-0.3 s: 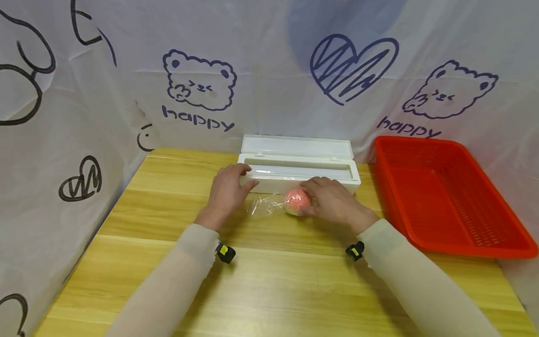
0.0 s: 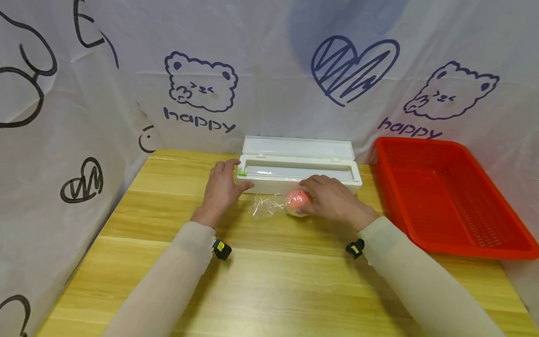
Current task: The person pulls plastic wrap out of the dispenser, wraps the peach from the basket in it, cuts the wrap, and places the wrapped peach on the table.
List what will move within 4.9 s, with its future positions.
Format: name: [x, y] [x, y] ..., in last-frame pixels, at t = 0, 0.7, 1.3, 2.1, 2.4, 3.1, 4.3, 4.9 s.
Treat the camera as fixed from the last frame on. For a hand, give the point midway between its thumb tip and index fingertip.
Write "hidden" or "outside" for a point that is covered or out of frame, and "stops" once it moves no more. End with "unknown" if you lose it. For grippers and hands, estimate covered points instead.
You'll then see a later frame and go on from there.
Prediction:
clear plastic wrap sheet: [283, 204] [270, 204] stops
small green sliding cutter: [243, 173] [243, 173] [243, 173] [240, 173] [244, 174] [261, 175] hidden hidden
right hand: [296, 196] [279, 184] [248, 171] [243, 173] [245, 174] [260, 176] [336, 179] [351, 180]

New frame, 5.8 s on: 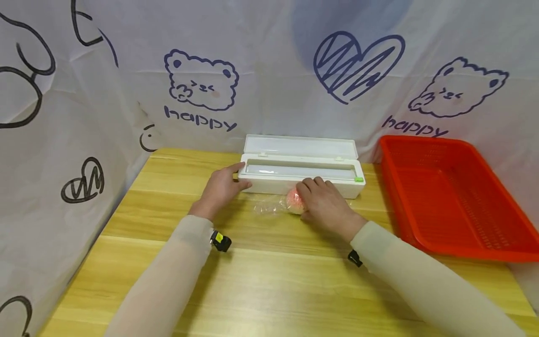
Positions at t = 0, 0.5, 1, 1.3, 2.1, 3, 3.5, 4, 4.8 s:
pink and yellow peach: [296, 200] [294, 212] [291, 225] [292, 224] [291, 228] [268, 223] [272, 225] [275, 219] [289, 226]
clear plastic wrap sheet: [281, 205] [278, 213] [290, 224] [291, 224] [291, 227] [286, 221] [286, 220] [285, 217] [293, 225]
left hand: [246, 172] [258, 187] [288, 216] [288, 228] [287, 228] [265, 221] [268, 222] [271, 218] [286, 223]
right hand: [300, 202] [293, 209] [287, 223] [286, 222] [291, 226] [321, 204] [324, 195] [316, 190] [310, 196]

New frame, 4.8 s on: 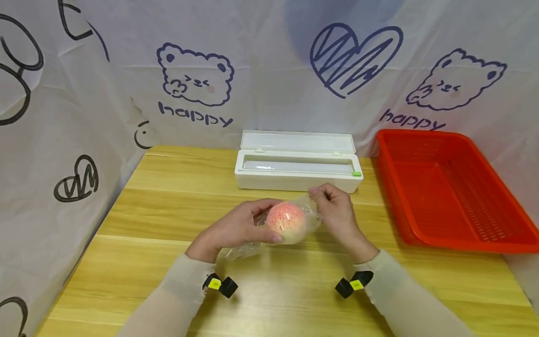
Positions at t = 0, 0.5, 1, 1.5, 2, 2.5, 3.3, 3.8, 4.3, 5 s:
pink and yellow peach: [286, 223] [294, 225] [296, 223] [287, 210] [285, 206] [291, 214] [293, 217] [293, 209] [290, 212] [316, 188]
clear plastic wrap sheet: [291, 222] [294, 225] [296, 223] [285, 214] [283, 209] [290, 214] [292, 217] [290, 214] [282, 220] [291, 192]
left hand: [284, 219] [289, 222] [290, 219] [284, 212] [284, 207] [286, 213] [289, 216] [289, 211] [285, 212] [255, 193]
right hand: [307, 192] [289, 203] [284, 201] [291, 190] [291, 191] [289, 193] [283, 196] [287, 185] [285, 184] [307, 180]

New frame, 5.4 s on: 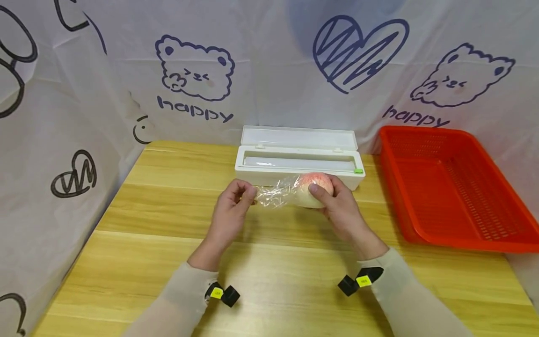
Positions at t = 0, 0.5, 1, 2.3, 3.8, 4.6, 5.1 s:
pink and yellow peach: [315, 190] [312, 193] [316, 194] [290, 230] [286, 241] [286, 246] [284, 250]
clear plastic wrap sheet: [289, 192] [287, 192] [288, 192] [274, 209] [281, 218] [277, 227] [276, 232]
left hand: [254, 189] [248, 184] [244, 182] [243, 178] [265, 184] [271, 189] [274, 198]
right hand: [308, 180] [307, 183] [311, 183] [284, 222] [279, 234] [278, 241] [276, 244]

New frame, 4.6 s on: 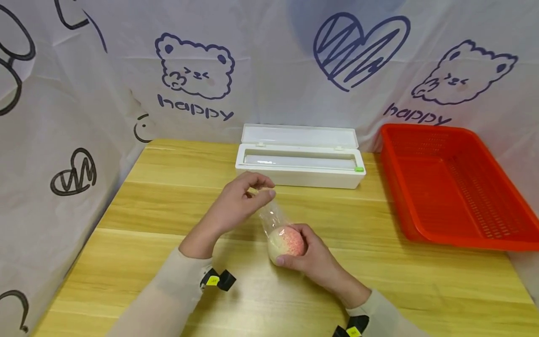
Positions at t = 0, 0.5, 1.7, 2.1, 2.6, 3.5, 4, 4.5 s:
pink and yellow peach: [286, 244] [284, 249] [279, 241] [276, 239] [278, 218] [281, 223] [285, 213] [287, 215]
clear plastic wrap sheet: [277, 226] [276, 231] [278, 236] [275, 236] [277, 218] [281, 223] [285, 213] [287, 215]
left hand: [271, 187] [274, 197] [284, 210] [287, 210] [278, 199] [279, 195] [276, 188] [282, 193]
right hand: [278, 239] [276, 242] [281, 230] [279, 233] [289, 203] [278, 195] [286, 191] [282, 187]

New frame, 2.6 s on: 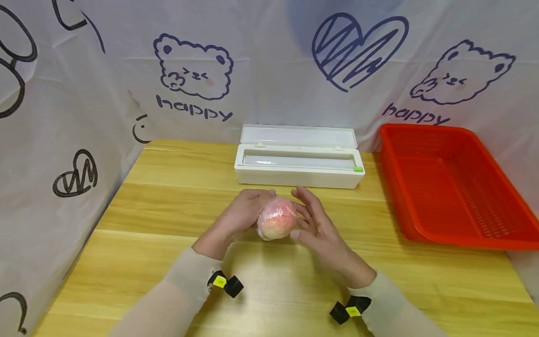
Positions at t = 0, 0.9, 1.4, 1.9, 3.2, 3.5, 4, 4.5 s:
left hand: [278, 199] [278, 195] [275, 189] [281, 194] stops
right hand: [288, 203] [277, 195] [285, 192] [281, 187] [277, 192] [283, 192] [273, 192] [274, 190]

